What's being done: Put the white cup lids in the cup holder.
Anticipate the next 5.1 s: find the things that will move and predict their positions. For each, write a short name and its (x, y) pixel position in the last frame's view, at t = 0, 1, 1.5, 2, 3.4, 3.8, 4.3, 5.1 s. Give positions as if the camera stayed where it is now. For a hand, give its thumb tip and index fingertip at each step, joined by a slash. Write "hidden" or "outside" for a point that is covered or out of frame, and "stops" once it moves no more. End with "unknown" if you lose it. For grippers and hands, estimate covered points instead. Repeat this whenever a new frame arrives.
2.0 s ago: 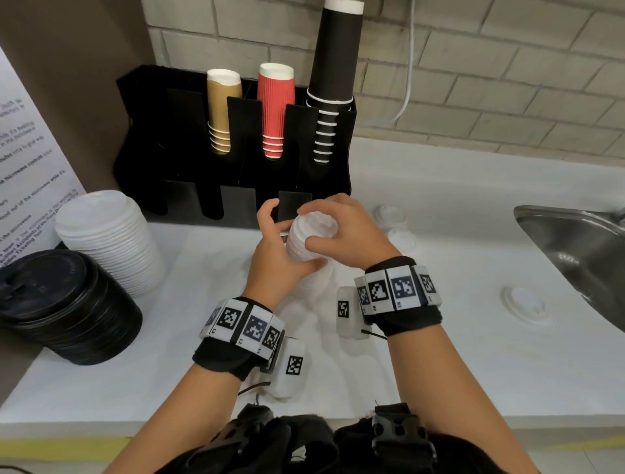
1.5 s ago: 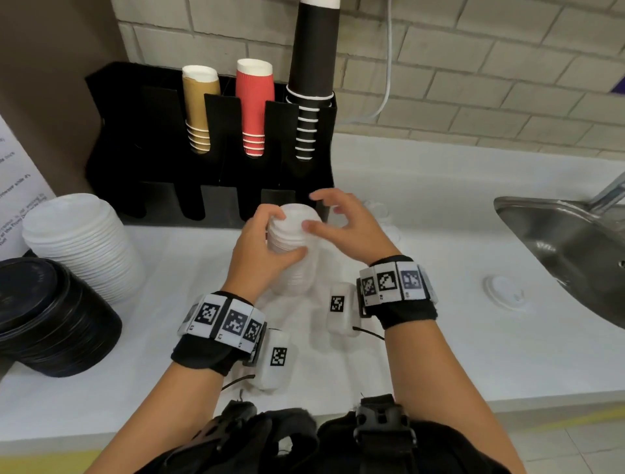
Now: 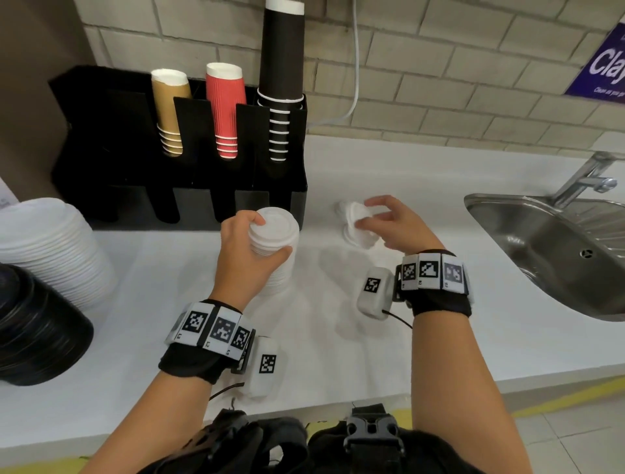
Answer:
small white cup lid: (359, 224) (272, 217) (273, 220) (273, 221) (273, 219) (273, 215) (273, 214) hidden
small white cup lid: (344, 209) (344, 209) (344, 209) (342, 209) hidden hidden (327, 180) (258, 198)
left hand: (288, 251)/(265, 223) (289, 251)/(238, 203) (291, 248)/(266, 215) (289, 245)/(267, 216) (291, 246)/(261, 214) (287, 232)/(261, 214) (288, 240)/(261, 213) (286, 240)/(230, 187)
right hand: (356, 221)/(362, 204) (272, 229)/(261, 213) (340, 226)/(352, 212) (345, 219)/(346, 207) (331, 209)/(349, 205) (332, 222)/(349, 222) (322, 179)/(336, 167) (265, 232)/(254, 200)

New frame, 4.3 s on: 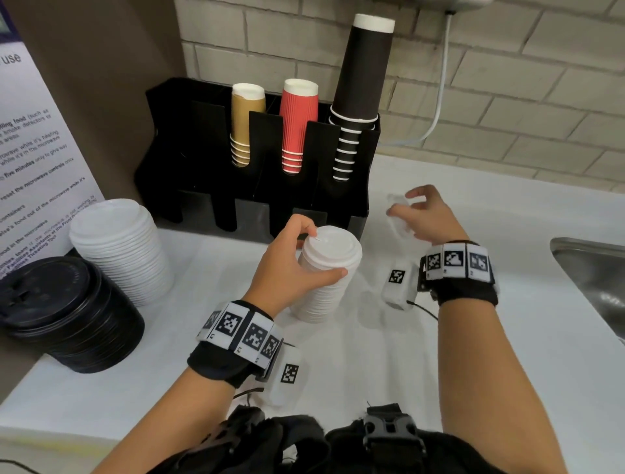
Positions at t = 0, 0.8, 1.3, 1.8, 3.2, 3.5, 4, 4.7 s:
tall stack of small white lids: (327, 271) (321, 274) (325, 262) (353, 243) (328, 239) stops
small white cup lid: (398, 216) (326, 240) (333, 236) (360, 215) hidden hidden hidden hidden
bunch of small white lids: hidden hidden hidden hidden (268, 183) (220, 187) (166, 173) (204, 200)
left hand: (343, 272)/(318, 239) (340, 272)/(290, 207) (324, 304)/(302, 270) (346, 276)/(328, 259) (290, 220)/(259, 159) (259, 220)/(238, 169) (236, 214)/(204, 173) (257, 248)/(249, 245)
right hand: (387, 207)/(403, 195) (320, 261)/(313, 225) (326, 258)/(320, 218) (352, 237)/(345, 200) (268, 203)/(263, 156) (235, 204)/(231, 165) (215, 200)/(210, 156) (229, 215)/(228, 192)

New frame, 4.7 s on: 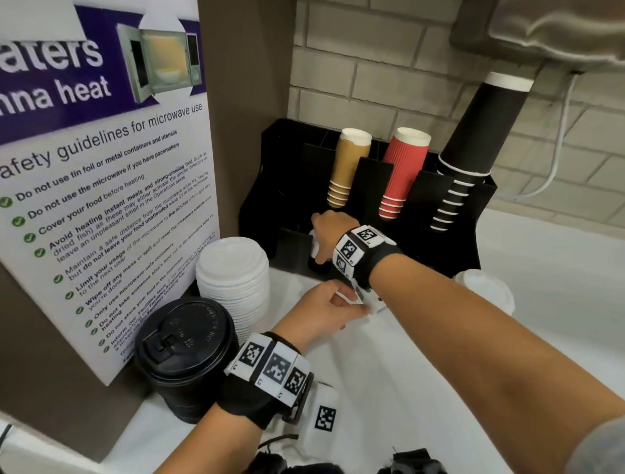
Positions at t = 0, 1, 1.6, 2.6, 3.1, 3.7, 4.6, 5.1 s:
bunch of small white lids: (316, 244) (328, 261) stops
bunch of small white lids: hidden (475, 284) (437, 263) (380, 265) (371, 210) (318, 242) (319, 250) (326, 247)
left hand: (370, 302)/(359, 296) (365, 293)/(357, 288) (395, 305)/(376, 240) (388, 292)/(368, 226) (378, 303)/(367, 279) (378, 324)/(367, 307) (377, 323)/(365, 309) (375, 312)/(366, 299)
right hand: (322, 256)/(320, 232) (445, 292)/(473, 276) (410, 265)/(436, 226) (376, 278)/(371, 234) (361, 226)/(373, 185) (320, 260)/(322, 230) (322, 261)/(326, 239) (443, 292)/(470, 261)

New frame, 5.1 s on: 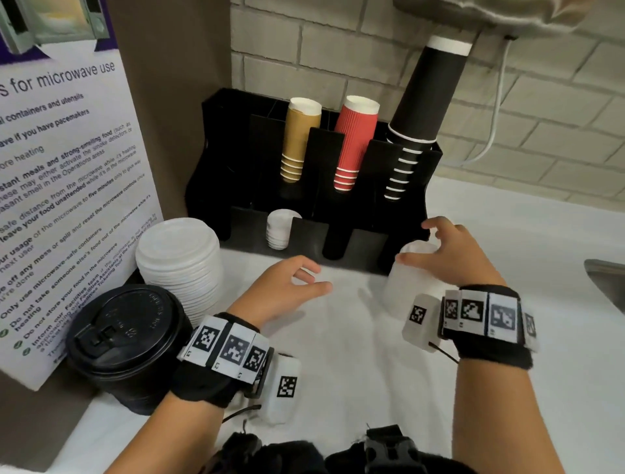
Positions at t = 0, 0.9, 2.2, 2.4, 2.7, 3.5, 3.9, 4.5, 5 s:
bunch of small white lids: (418, 253) (338, 231) (319, 174) (288, 182) (274, 212) (283, 214) stops
bunch of small white lids: hidden hidden hidden hidden hidden hidden (416, 263) (396, 236) (334, 238)
left hand: (332, 282)/(323, 271) (349, 265)/(319, 200) (331, 269)/(315, 244) (332, 282)/(320, 267) (329, 285)/(317, 271) (327, 278)/(315, 268) (332, 281)/(321, 272) (350, 280)/(332, 226) (342, 272)/(320, 201)
right hand: (396, 256)/(419, 225) (327, 229)/(329, 198) (309, 191)/(316, 148) (278, 199)/(284, 161) (280, 230)/(275, 194) (316, 185)/(324, 162) (393, 277)/(421, 238) (374, 246)/(402, 203) (327, 249)/(327, 199)

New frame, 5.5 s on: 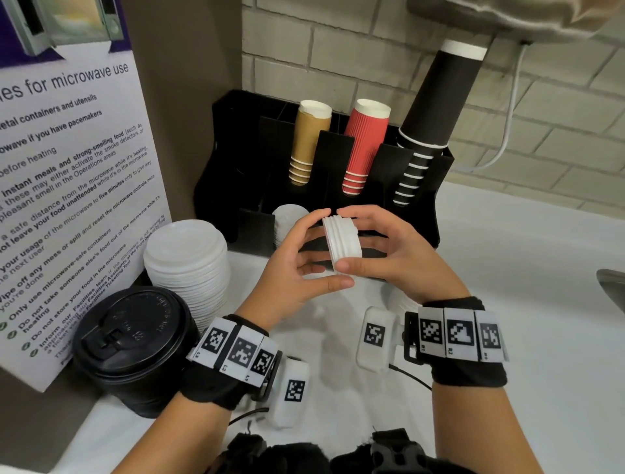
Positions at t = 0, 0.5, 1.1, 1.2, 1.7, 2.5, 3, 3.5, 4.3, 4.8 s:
bunch of small white lids: (343, 243) (332, 210) (283, 209) (283, 211) (282, 212) (293, 209) stops
bunch of small white lids: hidden hidden hidden hidden hidden hidden (425, 275) (347, 240) (345, 246) (350, 249)
left hand: (352, 280)/(331, 208) (343, 275)/(310, 213) (337, 292)/(331, 269) (338, 291)/(331, 269) (338, 291)/(331, 270) (337, 285)/(331, 273) (337, 284)/(331, 270) (357, 273)/(332, 216) (362, 278)/(336, 217) (360, 280)/(338, 211)
right hand: (337, 265)/(338, 213) (326, 229)/(329, 181) (291, 233)/(279, 192) (291, 235)/(282, 197) (287, 233)/(279, 193) (405, 282)/(428, 256) (405, 288)/(435, 258) (332, 246)/(333, 223) (338, 256)/(339, 212) (341, 260)/(340, 215)

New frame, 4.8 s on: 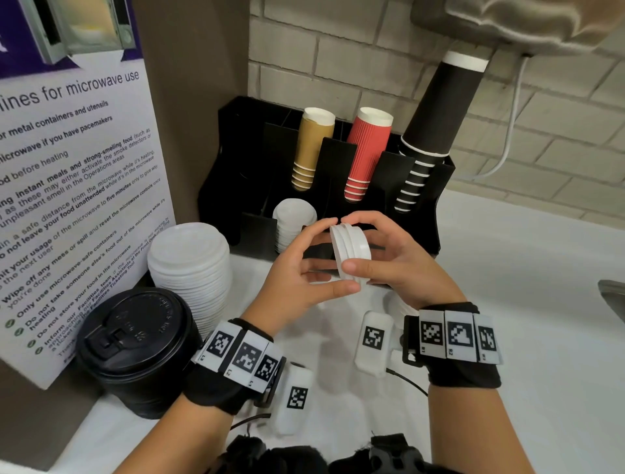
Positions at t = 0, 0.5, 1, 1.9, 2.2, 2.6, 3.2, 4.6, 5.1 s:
bunch of small white lids: (351, 255) (355, 254) (357, 254) (352, 250) (349, 248) (308, 185) (285, 208) (296, 207) (296, 207)
bunch of small white lids: hidden hidden hidden hidden hidden hidden hidden (414, 288) (340, 252)
left hand: (359, 285)/(339, 217) (353, 282)/(338, 218) (358, 284)/(339, 218) (358, 287)/(342, 220) (359, 287)/(339, 217) (344, 281)/(333, 262) (338, 285)/(330, 269) (333, 275)/(329, 262) (352, 281)/(331, 222)
right hand: (341, 266)/(341, 221) (347, 269)/(345, 223) (346, 268)/(352, 221) (341, 274)/(342, 222) (337, 274)/(339, 222) (298, 208)/(305, 165) (293, 229)/(281, 188) (404, 303)/(409, 275) (326, 263)/(329, 224)

